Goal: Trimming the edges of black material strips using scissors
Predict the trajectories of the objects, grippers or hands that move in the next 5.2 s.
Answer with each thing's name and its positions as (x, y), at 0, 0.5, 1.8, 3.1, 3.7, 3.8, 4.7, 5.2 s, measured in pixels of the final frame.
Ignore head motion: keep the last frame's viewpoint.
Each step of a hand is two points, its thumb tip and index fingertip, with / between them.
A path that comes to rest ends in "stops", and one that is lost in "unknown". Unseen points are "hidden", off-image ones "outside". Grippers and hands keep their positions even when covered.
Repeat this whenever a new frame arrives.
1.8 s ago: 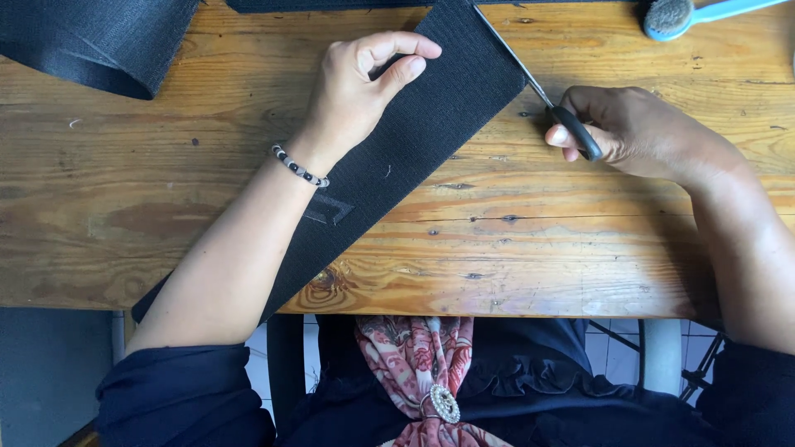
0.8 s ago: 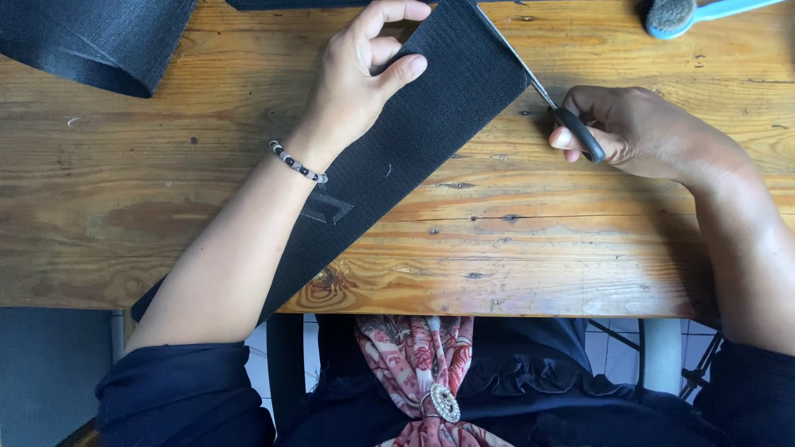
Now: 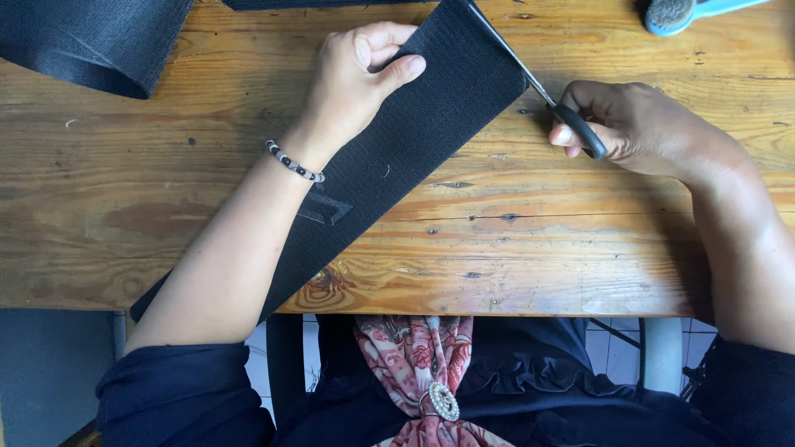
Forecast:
black-handled scissors: (549, 101) (548, 101) (549, 98) (551, 96) (539, 88) stops
right hand: (558, 140)/(567, 144) (551, 134)/(573, 145) (550, 131)/(581, 148) (558, 134)/(578, 155) (540, 121)/(563, 146) (540, 123)/(564, 148) (543, 123)/(568, 142) (538, 121)/(562, 134)

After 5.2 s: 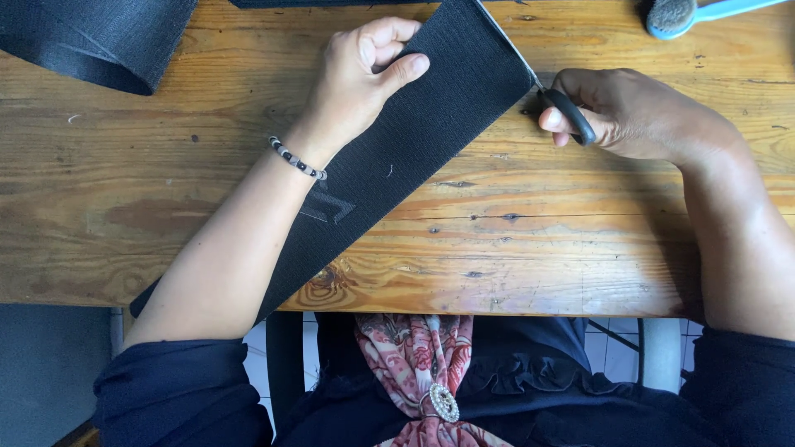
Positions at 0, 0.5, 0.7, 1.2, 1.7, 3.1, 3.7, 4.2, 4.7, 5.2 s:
black-handled scissors: (542, 88) (541, 88) (540, 88) (538, 84) (538, 86) (535, 82) (534, 79) stops
right hand: (540, 122)/(563, 135) (541, 123)/(559, 134) (539, 121)/(561, 135) (536, 120)/(558, 129) (537, 120)/(558, 131) (533, 114)/(554, 130) (529, 113)/(553, 126) (528, 113)/(553, 127) (529, 108)/(549, 125) (524, 109)/(550, 120)

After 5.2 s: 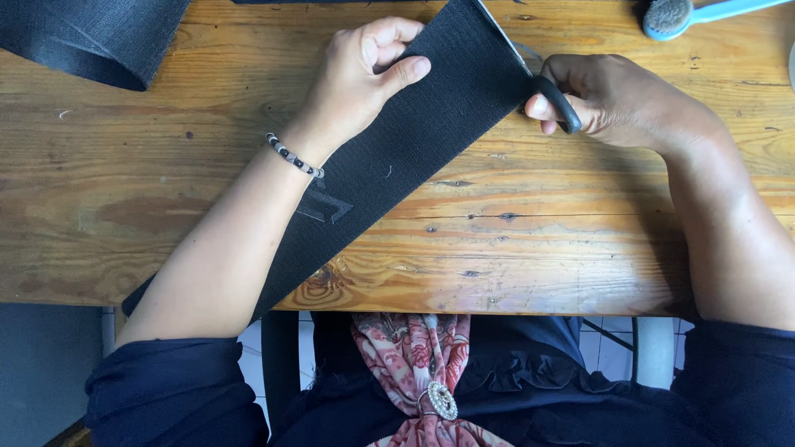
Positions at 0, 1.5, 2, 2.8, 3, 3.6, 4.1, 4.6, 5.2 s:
black-handled scissors: (530, 75) (530, 72) (528, 68) (528, 69) (529, 69) (525, 65) stops
left hand: (432, 66)/(434, 41) (433, 67)/(437, 43) (435, 68)/(440, 45) (432, 67)/(438, 38) (434, 67)/(441, 15) stops
right hand: (523, 108)/(549, 119) (522, 109)/(547, 111) (524, 97)/(544, 116) (521, 100)/(549, 114) (521, 100)/(545, 114) (522, 97)/(546, 113) (520, 96)/(545, 114) stops

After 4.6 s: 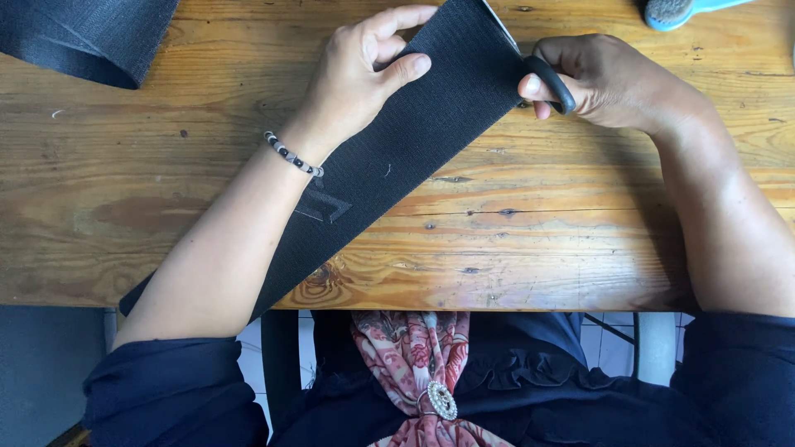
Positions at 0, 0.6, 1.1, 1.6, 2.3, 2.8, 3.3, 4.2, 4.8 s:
black-handled scissors: (522, 57) (521, 56) (522, 58) (520, 54) (521, 54) (521, 53) (520, 50) (577, 91) (552, 97)
left hand: (434, 61)/(439, 10) (429, 63)/(442, 8) (430, 65)/(442, 9) (431, 66)/(444, 10) (435, 66)/(445, 10) (435, 65)/(446, 11) (437, 66)/(449, 10) (435, 67)/(442, 34) (434, 67)/(438, 33)
right hand: (515, 87)/(545, 107) (517, 88)/(541, 104) (515, 88)/(544, 103) (516, 86)/(539, 97) (523, 84)/(542, 98) (520, 84)/(548, 95) (520, 81)/(543, 94) (588, 112)/(572, 134) (558, 120)/(560, 143)

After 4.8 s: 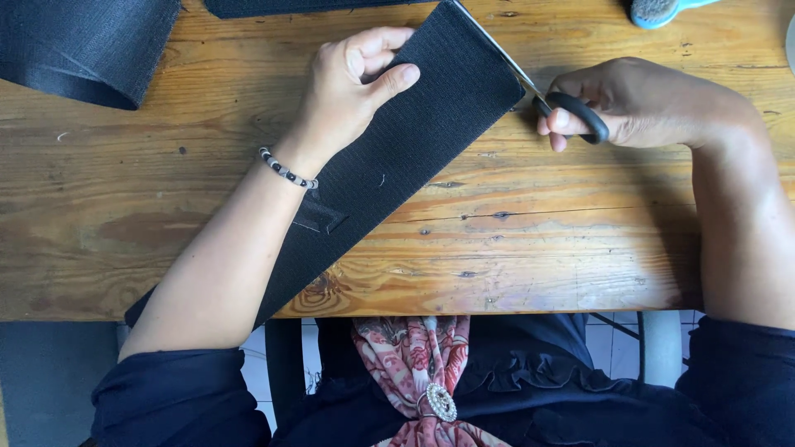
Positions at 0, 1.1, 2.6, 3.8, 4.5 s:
black-handled scissors: (540, 97) (532, 86) (532, 83) (563, 87) (552, 100)
left hand: (421, 73)/(423, 38) (421, 68)/(399, 64) (417, 64)/(399, 31) (427, 75)/(427, 59) (424, 74)/(429, 47)
right hand: (547, 120)/(551, 142) (530, 119)/(563, 136) (531, 112)/(560, 125) (571, 130)/(566, 131) (567, 134)/(556, 147)

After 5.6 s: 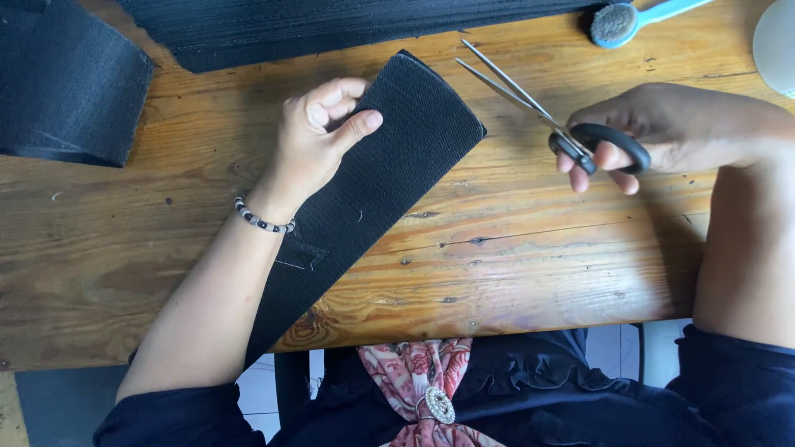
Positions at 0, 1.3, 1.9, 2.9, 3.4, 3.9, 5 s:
black-handled scissors: (556, 128) (500, 128) stops
left hand: (382, 118)/(380, 98) (384, 120)/(397, 102) stops
right hand: (595, 161)/(570, 178) (507, 156)/(514, 173) (508, 164)/(526, 178) (509, 157)/(538, 169) (512, 161)/(538, 166) (510, 159)/(531, 168) (502, 156)/(527, 170)

